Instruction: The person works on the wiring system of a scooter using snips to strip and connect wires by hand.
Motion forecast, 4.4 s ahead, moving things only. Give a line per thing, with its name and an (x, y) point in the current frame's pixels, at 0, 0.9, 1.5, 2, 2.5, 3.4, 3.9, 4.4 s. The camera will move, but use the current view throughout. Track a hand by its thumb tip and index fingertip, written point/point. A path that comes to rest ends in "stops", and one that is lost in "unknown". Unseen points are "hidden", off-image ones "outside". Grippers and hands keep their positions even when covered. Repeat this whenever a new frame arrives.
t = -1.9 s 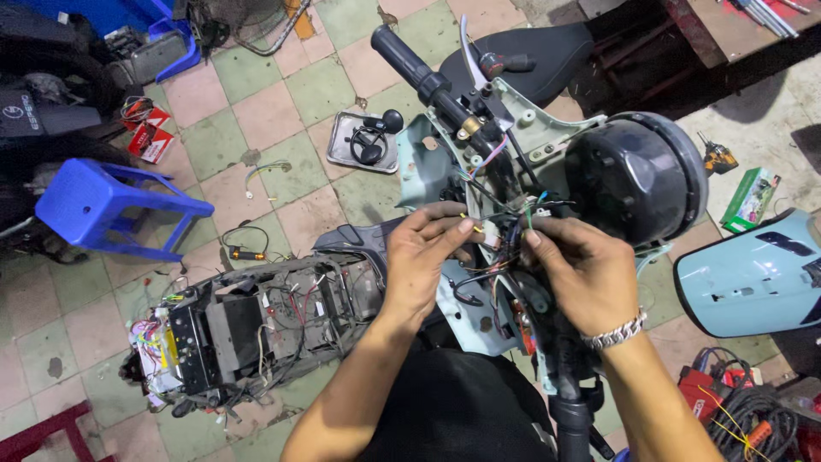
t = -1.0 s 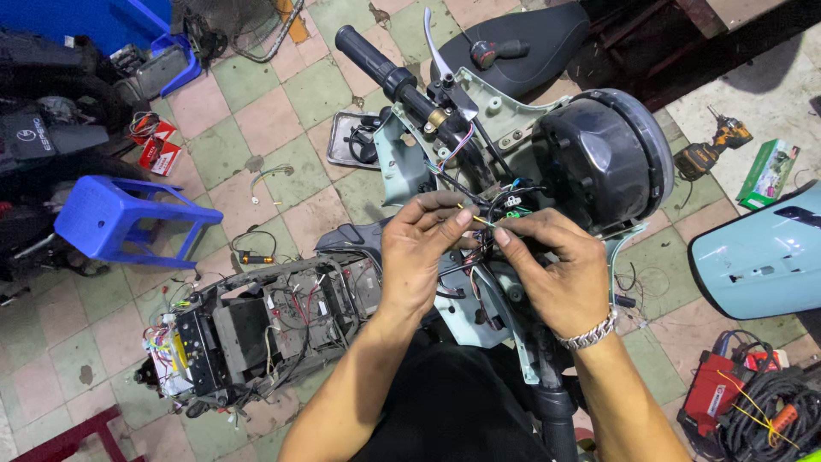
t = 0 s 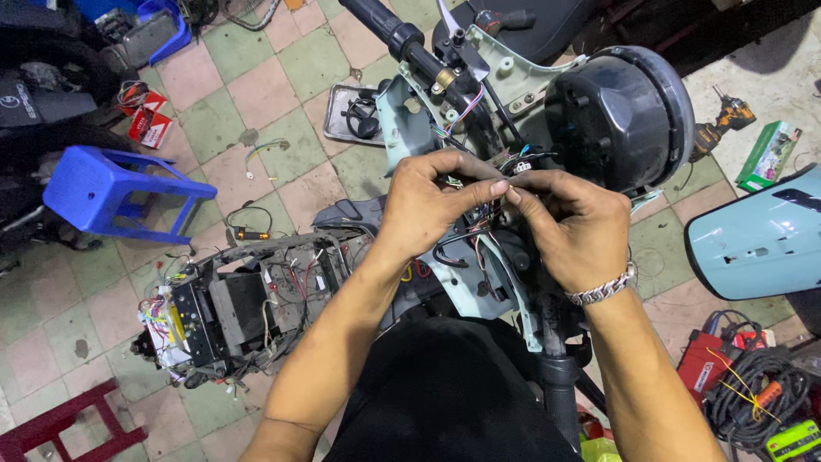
bundle of multicolored scooter wires: (503, 190) (490, 201) (482, 206) (486, 199) (489, 198) (492, 196) (497, 195) (500, 196)
left hand: (498, 188)/(494, 180) (430, 238)/(434, 234) (450, 212)/(453, 204) (470, 202)/(467, 191) (480, 201)/(479, 189) (485, 200)/(480, 186) (485, 206)/(493, 173) (497, 209)/(493, 185)
right hand: (513, 190)/(516, 178) (517, 197)/(521, 189) (507, 194)/(508, 187) (501, 203)/(498, 193) (497, 208)/(498, 194) (501, 196)/(498, 194) (508, 194)/(511, 188) (511, 194)/(514, 183)

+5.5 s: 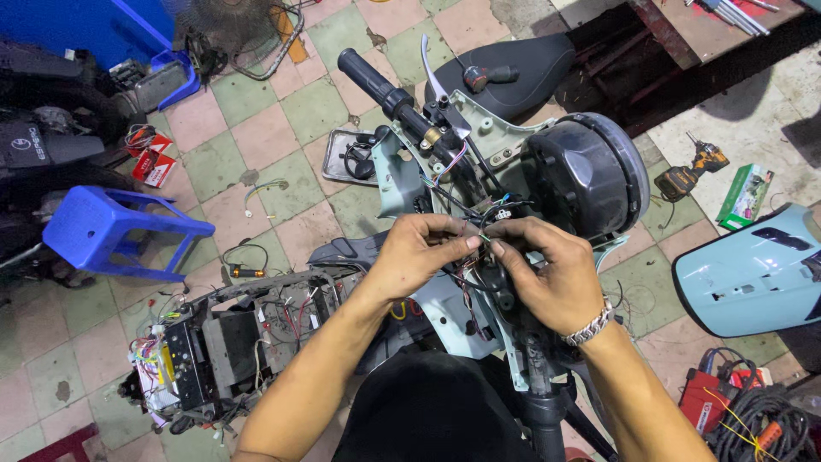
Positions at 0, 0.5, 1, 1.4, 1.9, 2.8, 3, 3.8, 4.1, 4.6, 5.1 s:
bundle of multicolored scooter wires: (485, 243) (484, 243) (485, 246) (479, 249) (476, 251) (461, 263) (464, 262) (464, 259) stops
left hand: (474, 244)/(477, 235) (482, 247)/(478, 237) (476, 245)/(478, 236) (470, 248)/(467, 240) (468, 247)/(468, 244) (453, 273)/(461, 247) (458, 270)/(458, 251) (454, 268)/(454, 254) (453, 269)/(451, 251) (452, 272)/(452, 248) (456, 240)/(458, 248)
right hand: (496, 247)/(497, 227) (491, 250)/(495, 234) (493, 251)/(496, 237) (486, 260)/(491, 252) (475, 258)/(478, 251) (468, 272)/(468, 263) (469, 270)/(468, 261) (467, 266)/(468, 259) (468, 265)/(465, 254) (472, 264)/(470, 255) (471, 264)/(470, 246)

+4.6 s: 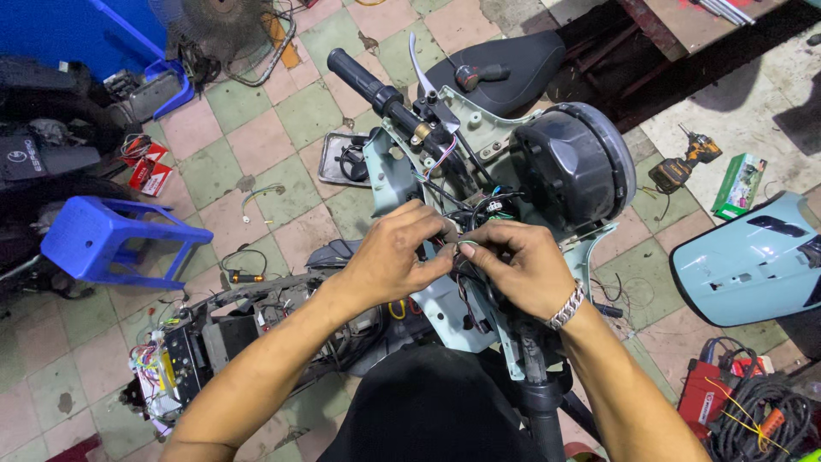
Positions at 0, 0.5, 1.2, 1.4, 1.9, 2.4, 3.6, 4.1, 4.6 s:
left hand: (448, 258)/(447, 234) (452, 229)/(454, 237) (445, 239)/(447, 247) (444, 260)/(439, 245) (442, 261)/(446, 239) (435, 252)/(434, 231) (444, 253)/(451, 235) (440, 240)/(439, 225) (450, 244)/(445, 233)

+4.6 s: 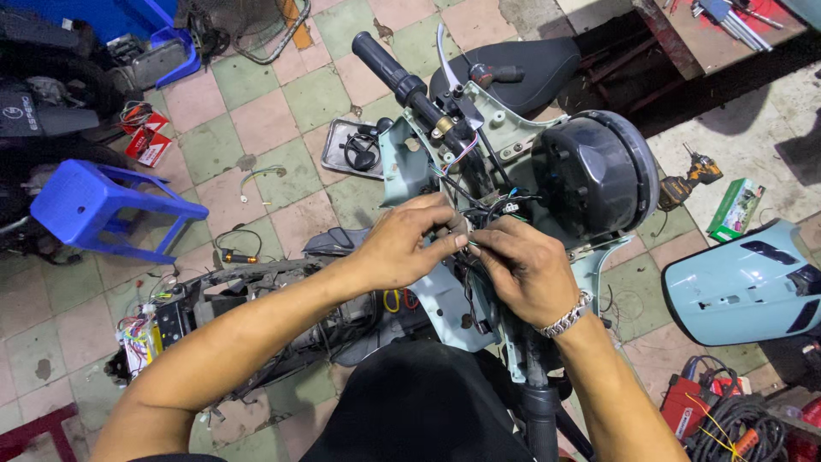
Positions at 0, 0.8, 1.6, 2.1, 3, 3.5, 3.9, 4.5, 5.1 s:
bundle of multicolored scooter wires: (470, 241) (481, 229) (461, 244) (445, 249) (438, 250) stops
left hand: (464, 243)/(459, 231) (457, 249)/(475, 226) (451, 254)/(452, 237) (427, 258)/(428, 247) (424, 258)/(425, 249) (424, 256)/(425, 249) (424, 253)/(424, 244) (429, 256)/(432, 242) (428, 257)/(431, 245)
right hand: (477, 250)/(474, 234) (484, 237)/(485, 231) (471, 248)/(470, 236) (459, 256)/(460, 239) (448, 254)/(448, 242) (446, 259)/(446, 245) (454, 252)/(450, 235) (458, 250)/(453, 235) (449, 257)/(447, 240)

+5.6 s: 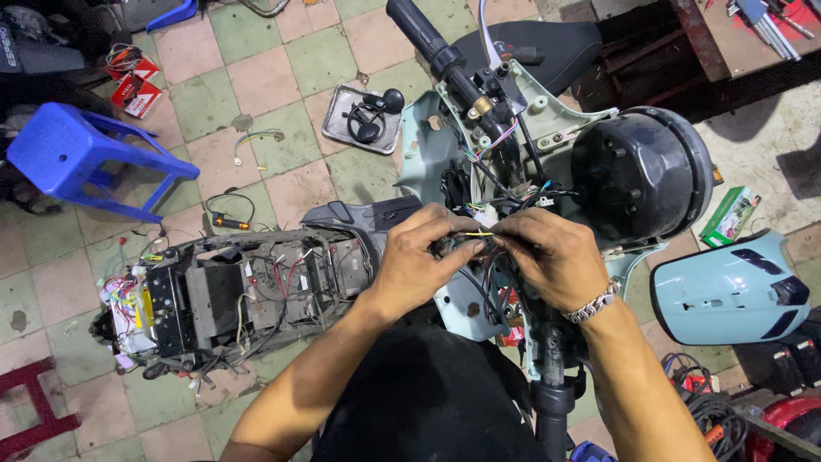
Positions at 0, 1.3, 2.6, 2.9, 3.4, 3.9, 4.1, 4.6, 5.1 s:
bundle of multicolored scooter wires: (485, 234) (467, 235) (479, 239) (477, 239) (474, 239) (489, 230) (488, 228) (478, 230) (479, 230)
left hand: (478, 247)/(474, 225) (455, 243)/(456, 232) (470, 246)/(470, 234) (463, 247)/(464, 236) (459, 249)/(457, 237) (443, 235)/(441, 212) (441, 234)/(437, 222) (431, 247)/(437, 213) (436, 243)/(448, 227)
right hand: (503, 241)/(503, 225) (480, 246)/(477, 231) (496, 246)/(495, 233) (494, 246)/(495, 235) (492, 245)/(494, 234) (556, 229)/(559, 212) (552, 239)/(550, 214) (498, 221)/(486, 210) (506, 221)/(498, 205)

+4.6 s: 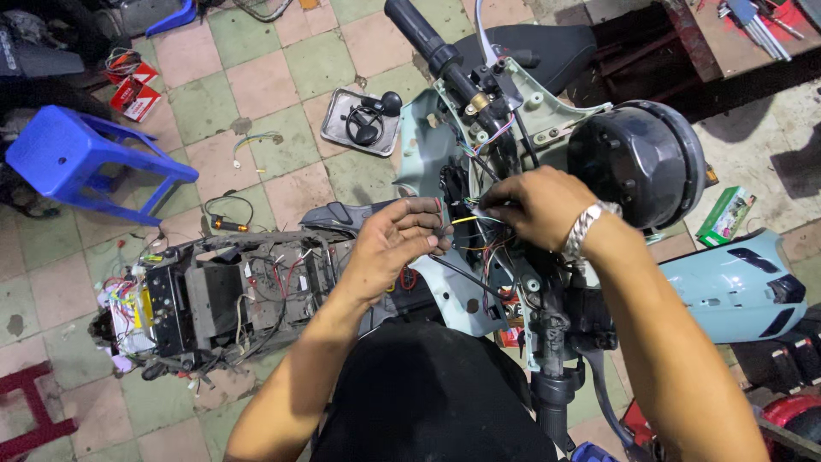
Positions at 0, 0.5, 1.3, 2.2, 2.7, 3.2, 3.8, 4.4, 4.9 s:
bundle of multicolored scooter wires: (478, 223) (480, 223) (484, 222) (480, 226) (482, 225) (474, 223) (485, 225) (494, 233) hidden
left hand: (433, 239)/(439, 206) (437, 235)/(450, 220) (438, 221)/(442, 224) (436, 218)/(435, 220) (435, 216)/(437, 219) (433, 217)/(437, 219) (458, 230)/(455, 222) (491, 237)/(491, 222) (489, 192)/(482, 177)
right hand: (498, 215)/(487, 205) (506, 214)/(498, 199) (522, 219)/(521, 204) (502, 253)/(493, 226) (513, 283)/(514, 262) (499, 252)/(487, 239) (516, 228)/(521, 220) (415, 412)/(417, 389) (391, 288)/(403, 273)

